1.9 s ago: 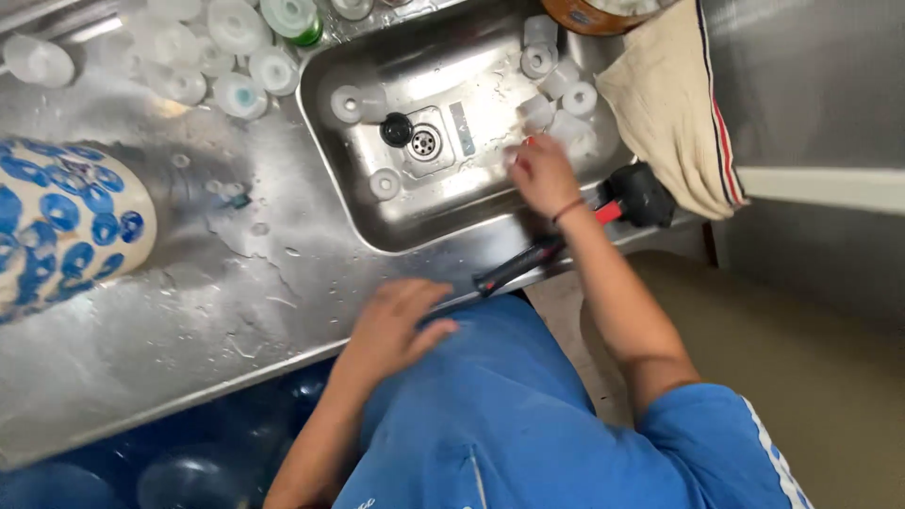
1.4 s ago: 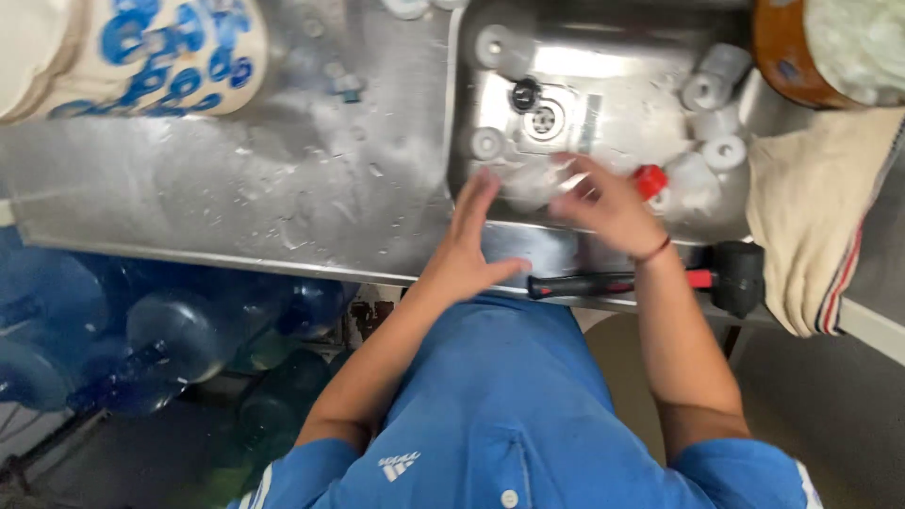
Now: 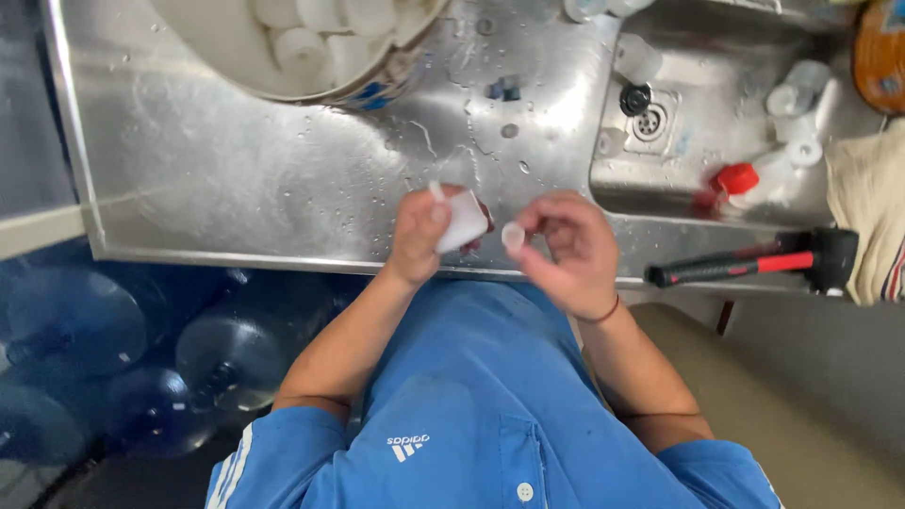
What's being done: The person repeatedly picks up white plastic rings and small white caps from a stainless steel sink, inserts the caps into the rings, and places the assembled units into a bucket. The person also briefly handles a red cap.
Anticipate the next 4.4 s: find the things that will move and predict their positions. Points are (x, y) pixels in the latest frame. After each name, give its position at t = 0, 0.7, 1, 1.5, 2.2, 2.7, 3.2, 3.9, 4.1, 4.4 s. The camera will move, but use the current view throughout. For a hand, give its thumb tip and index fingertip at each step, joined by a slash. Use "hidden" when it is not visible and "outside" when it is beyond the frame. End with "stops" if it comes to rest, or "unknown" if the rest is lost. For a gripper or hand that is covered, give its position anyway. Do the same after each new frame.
white plastic ring: (460, 221) (529, 380) (499, 312) (469, 245) (513, 233) (483, 247) (417, 101) hidden hidden hidden
small white cap: (513, 236) (542, 248) (556, 254) (543, 270) (516, 262) hidden hidden hidden hidden hidden
left hand: (445, 209)/(473, 224) (536, 428)/(535, 364) (447, 331)/(500, 311) (415, 199)/(475, 239) (498, 211)/(500, 234) (467, 207)/(481, 228) (452, 112)/(397, 70) (659, 222)/(661, 217) (714, 241)/(706, 236) (683, 230)/(696, 180)
right hand: (512, 242)/(543, 202) (538, 291)/(564, 270) (605, 262)/(580, 233) (542, 277)/(548, 273) (514, 271)/(529, 257) (471, 257)/(477, 223) (552, 198)/(558, 142) (764, 163)/(770, 145) (732, 125)/(736, 124) (724, 163)/(719, 155)

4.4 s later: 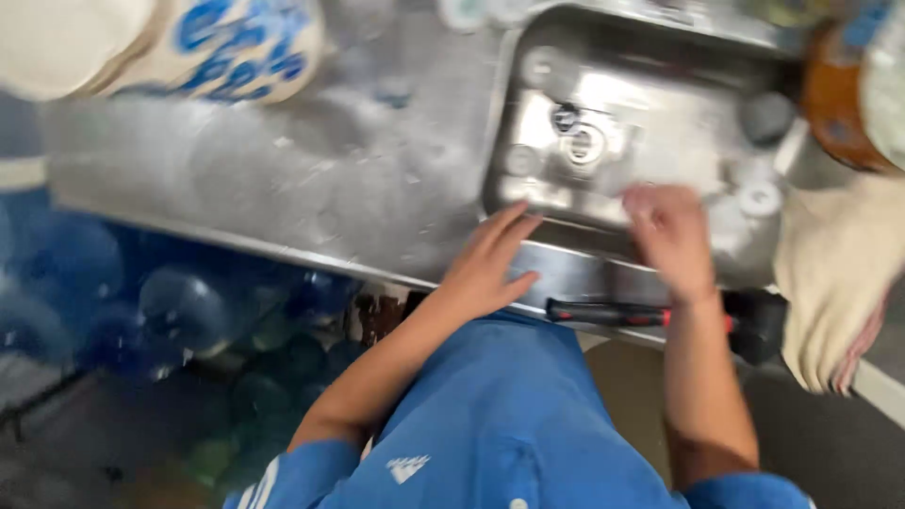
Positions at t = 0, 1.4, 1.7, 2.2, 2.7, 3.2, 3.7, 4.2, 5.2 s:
white plastic ring: hidden (244, 196) (289, 199) (256, 219) (233, 215) outside hidden hidden hidden
white plastic ring: (749, 174) (749, 174) (749, 174) (749, 174) (749, 174) (749, 174) (749, 174) (586, 203) (332, 173)
small bluish cap: hidden (261, 181) (235, 208) (263, 227) hidden hidden hidden hidden hidden
left hand: (535, 271)/(537, 222) (263, 187)/(262, 174) (307, 165)/(323, 177) (327, 188)/(337, 204) (299, 187)/(312, 201) outside (388, 205)/(372, 174) (525, 260)/(507, 195) (314, 142)/(345, 160)
right hand: (620, 208)/(622, 197) (312, 189)/(314, 166) (292, 215)/(295, 208) (282, 225)/(285, 183) (278, 209)/(261, 189) (434, 248)/(436, 228) (695, 204)/(727, 194) (603, 219)/(614, 180) (331, 182)/(343, 170)

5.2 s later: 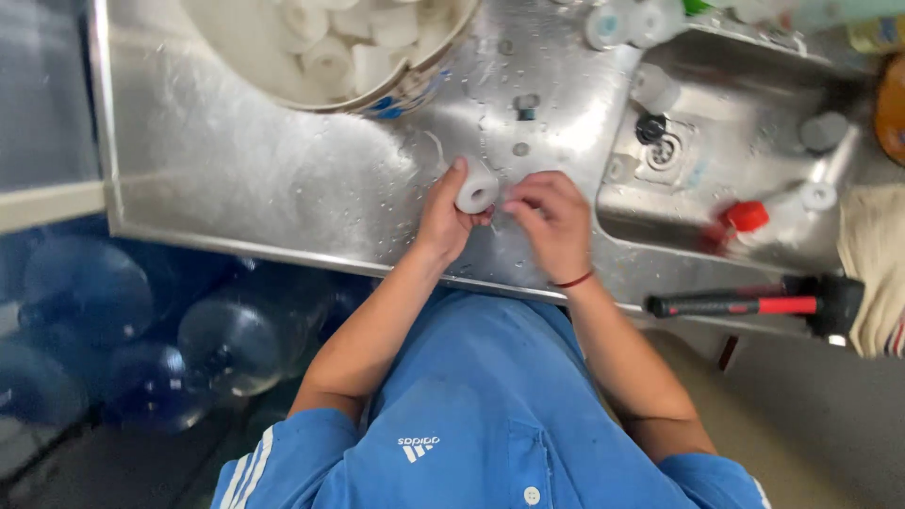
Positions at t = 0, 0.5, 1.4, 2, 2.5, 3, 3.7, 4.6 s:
white plastic ring: (477, 191) (508, 217) (356, 65) hidden hidden hidden hidden hidden
white plastic ring: (817, 197) (817, 197) (817, 197) (817, 197) (838, 171) (519, 236) (438, 203) (473, 211)
small white cap: hidden hidden hidden hidden hidden hidden (551, 129) (484, 216)
left hand: (462, 162)/(482, 178) (517, 191)/(511, 210) (425, 81)/outside (579, 244)/(567, 214) (681, 289)/(668, 261) (531, 255)/(513, 222) (407, 174)/(449, 189) (467, 174)/(486, 198)
right hand: (504, 201)/(514, 189) (500, 233)/(522, 179) (588, 229)/(589, 209) (740, 228)/(751, 216) (811, 177)/(836, 161) (572, 118)/(573, 116) (557, 131)/(552, 118) (485, 221)/(490, 207)

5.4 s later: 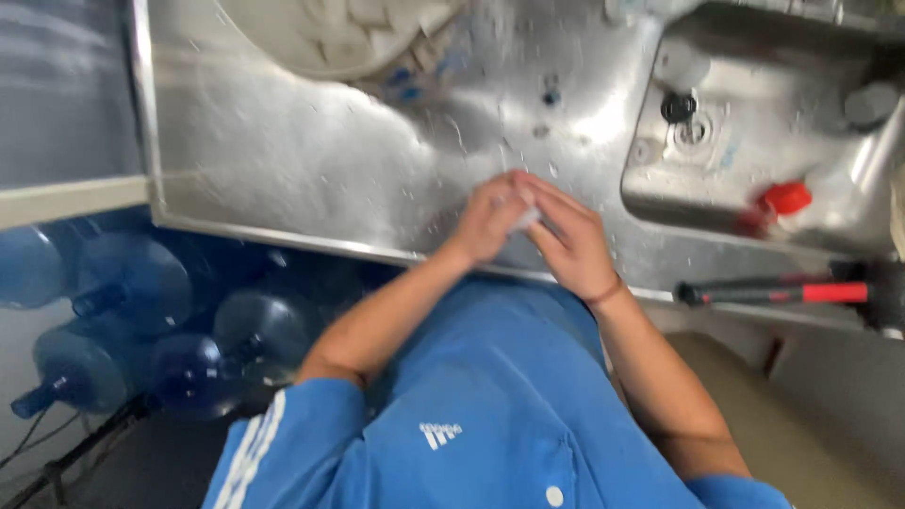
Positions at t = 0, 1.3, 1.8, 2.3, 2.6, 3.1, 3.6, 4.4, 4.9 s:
white plastic ring: (870, 105) (839, 101) (642, 195) (499, 217) (493, 186) (484, 193) (461, 171) hidden hidden
white plastic ring: (831, 189) (831, 189) (831, 189) (831, 189) (831, 189) (831, 189) (831, 189) (831, 189) (831, 163)
left hand: (529, 199)/(534, 209) (723, 304)/(712, 276) (642, 215)/(635, 165) (513, 222)/(494, 210) (481, 154)/(497, 174) (495, 180)/(503, 200) (492, 176)/(446, 140) (628, 274)/(611, 218) (712, 253)/(708, 224)
right hand: (519, 218)/(518, 184) (806, 122)/(807, 107) (670, 188)/(645, 155) (544, 69)/(555, 54) (520, 192)/(524, 182) (482, 207)/(486, 170) (510, 195)/(521, 149) (749, 226)/(757, 212) (806, 165)/(827, 148)

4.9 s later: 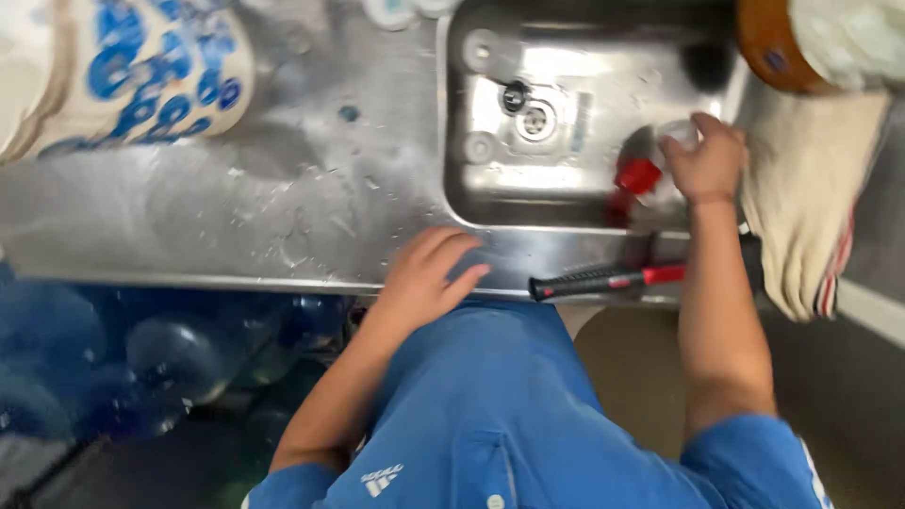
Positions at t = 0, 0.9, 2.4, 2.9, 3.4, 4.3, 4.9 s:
white plastic ring: (679, 137) (304, 273) outside outside (425, 499) outside (423, 493)
small white cap: hidden hidden (447, 430) (465, 504) outside outside (469, 463)
left hand: (485, 267)/(479, 238) (327, 286)/(314, 251) outside outside (433, 496)/(432, 483) outside (404, 474)/(431, 460)

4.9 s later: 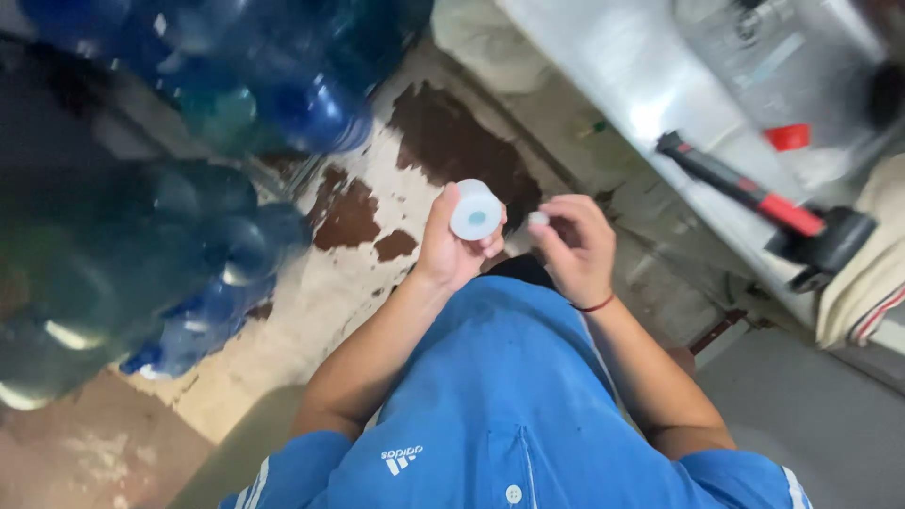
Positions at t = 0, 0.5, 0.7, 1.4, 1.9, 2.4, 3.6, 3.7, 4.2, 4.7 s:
white plastic ring: (475, 212) (687, 116) (754, 63) outside hidden hidden hidden hidden hidden hidden
small white cap: (539, 221) (686, 172) (704, 162) (704, 206) (776, 170) (786, 184) hidden hidden hidden hidden
left hand: (459, 186)/(493, 198) (686, 137)/(666, 115) (755, 100)/(731, 45) outside (716, 5)/outside outside outside outside outside (773, 135)/(782, 122)
right hand: (529, 225)/(542, 211) (682, 172)/(693, 158) (701, 163)/(708, 151) (705, 204)/(711, 203) (770, 172)/(782, 165) (778, 186)/(793, 180) outside outside (747, 132)/(727, 128) (775, 190)/(790, 176)

